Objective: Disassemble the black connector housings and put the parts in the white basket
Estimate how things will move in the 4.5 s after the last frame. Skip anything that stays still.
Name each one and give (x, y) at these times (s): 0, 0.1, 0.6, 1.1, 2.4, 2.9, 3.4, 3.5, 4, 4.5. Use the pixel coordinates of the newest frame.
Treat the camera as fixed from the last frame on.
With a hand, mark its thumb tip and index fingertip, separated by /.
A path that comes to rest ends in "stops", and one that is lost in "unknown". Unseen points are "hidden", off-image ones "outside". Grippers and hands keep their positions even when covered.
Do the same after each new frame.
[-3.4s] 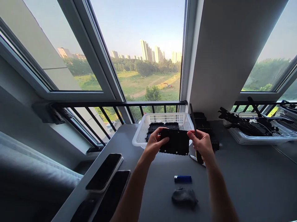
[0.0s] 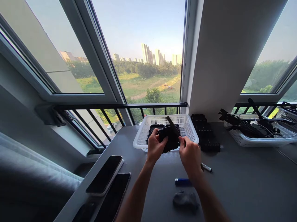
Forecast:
flat black plastic housing: (169, 139) (168, 139) (170, 140) (169, 139) (170, 140) (178, 150) (176, 146) (173, 142) (176, 142) (173, 138)
metal file with black and yellow handle: (182, 141) (182, 141) (175, 146) (177, 145) (190, 136) (191, 139) (194, 139) (193, 140) (195, 139) (198, 134)
left hand: (169, 137)/(163, 134) (169, 137)/(163, 134) (173, 139)/(166, 135) (172, 138)/(164, 135) (170, 139)/(164, 131) (175, 146)/(178, 141) (176, 143)/(173, 132) (172, 139)/(166, 131) (175, 141)/(171, 135) (172, 137)/(168, 132)
right hand: (181, 138)/(179, 144) (180, 138)/(177, 145) (171, 141)/(174, 153) (173, 141)/(175, 151) (188, 133)/(185, 139) (182, 135)/(186, 135) (185, 135)/(187, 135) (184, 137)/(186, 136) (185, 138)/(187, 135) (197, 131)/(195, 139)

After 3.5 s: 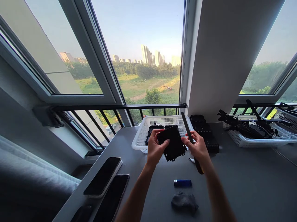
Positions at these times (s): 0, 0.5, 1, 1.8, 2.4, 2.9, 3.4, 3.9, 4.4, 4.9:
metal file with black and yellow handle: (192, 141) (194, 140) (197, 135) (191, 138) (190, 140) (195, 139) (199, 138) (199, 138) (197, 138) (195, 139)
left hand: (171, 140)/(164, 132) (173, 142)/(170, 136) (171, 138)/(167, 133) (171, 139)/(168, 134) (171, 139)/(168, 135) (169, 138)/(165, 133) stops
right hand: (182, 138)/(185, 137) (183, 139)/(185, 136) (195, 132)/(193, 139) (187, 136)/(194, 142) (184, 137)/(192, 144) (190, 135)/(197, 142) (195, 134)/(201, 141) (195, 134)/(201, 141) (192, 135)/(199, 142) (191, 135)/(198, 142)

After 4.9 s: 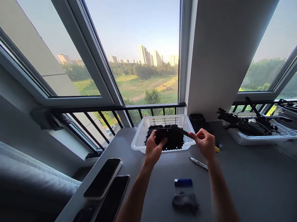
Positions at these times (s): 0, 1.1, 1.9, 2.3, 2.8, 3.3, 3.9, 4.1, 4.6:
flat black plastic housing: (169, 139) (172, 142) (168, 135) (180, 141) (173, 142) (171, 141) stops
metal file with black and yellow handle: (195, 138) (193, 137) (191, 138) (200, 136) (189, 137) (186, 141) (187, 141) (181, 144) (181, 144)
left hand: (169, 138)/(164, 133) (171, 138)/(164, 128) (156, 131)/(156, 130) (171, 147)/(174, 134) (172, 137)/(168, 135) (170, 137)/(164, 135) stops
right hand: (190, 134)/(198, 141) (181, 139)/(184, 139) (182, 137)/(182, 131) (191, 131)/(190, 128) (187, 131)/(184, 139) (182, 136)/(180, 144) (183, 136)/(181, 143) (177, 139)/(178, 148) (176, 140)/(178, 149)

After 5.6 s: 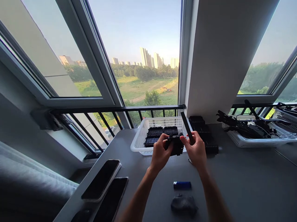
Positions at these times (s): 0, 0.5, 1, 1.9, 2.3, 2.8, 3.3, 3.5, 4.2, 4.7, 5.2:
flat black plastic housing: (174, 145) (177, 145) (173, 144) (173, 151) (177, 140) (177, 140) (179, 140) (178, 140) (172, 132) (171, 133) (168, 132)
metal file with black and yellow handle: (191, 139) (192, 140) (191, 142) (190, 147) (194, 144) (195, 141) (197, 142) (196, 142) (190, 144) stops
left hand: (173, 142)/(170, 140) (176, 144)/(173, 143) (171, 139)/(167, 138) (170, 150)/(165, 138) (165, 135)/(171, 137) (173, 138)/(172, 135) (173, 140)/(173, 134) (173, 140)/(172, 135) (165, 136)/(163, 128) (165, 134)/(162, 131) (164, 135)/(159, 132)

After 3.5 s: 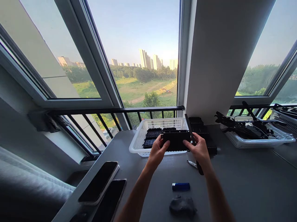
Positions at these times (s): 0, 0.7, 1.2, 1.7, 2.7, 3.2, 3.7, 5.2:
flat black plastic housing: (176, 141) (170, 133) (170, 134) (166, 133) (168, 134) (168, 135) (167, 134) (165, 136)
metal file with black and yellow handle: (194, 143) (188, 146) (187, 146) (188, 147) (186, 147) (186, 147) (186, 147) (192, 144)
left hand: (172, 141)/(171, 136) (164, 137)/(161, 129) (163, 136)/(161, 132) (163, 136)/(158, 133) (161, 136)/(159, 133) (160, 136)/(159, 133) (161, 136)/(158, 135) (161, 135)/(158, 131)
right hand: (183, 141)/(184, 136) (182, 141)/(189, 152) (179, 143)/(182, 152) (178, 143)/(183, 152) (177, 144)/(181, 152) (177, 144)/(182, 152) (177, 144)/(181, 151) (184, 141)/(188, 150)

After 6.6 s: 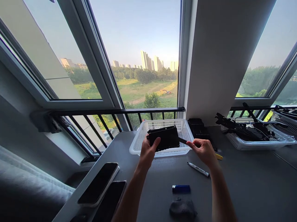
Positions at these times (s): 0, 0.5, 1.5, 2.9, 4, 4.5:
flat black plastic housing: (164, 139) (165, 139) (174, 142) (177, 148) (171, 149) (170, 148)
metal file with black and yellow handle: (195, 146) (196, 145) (194, 141) (184, 150) (185, 150) (187, 145)
left hand: (161, 137)/(158, 133) (162, 137)/(159, 133) (170, 142)/(166, 139) (177, 150)/(164, 132) (172, 149)/(158, 144) (170, 147)/(157, 142)
right hand: (187, 143)/(191, 151) (188, 143)/(192, 151) (182, 140)/(189, 143) (176, 150)/(173, 143) (177, 151)/(176, 149) (182, 144)/(181, 147)

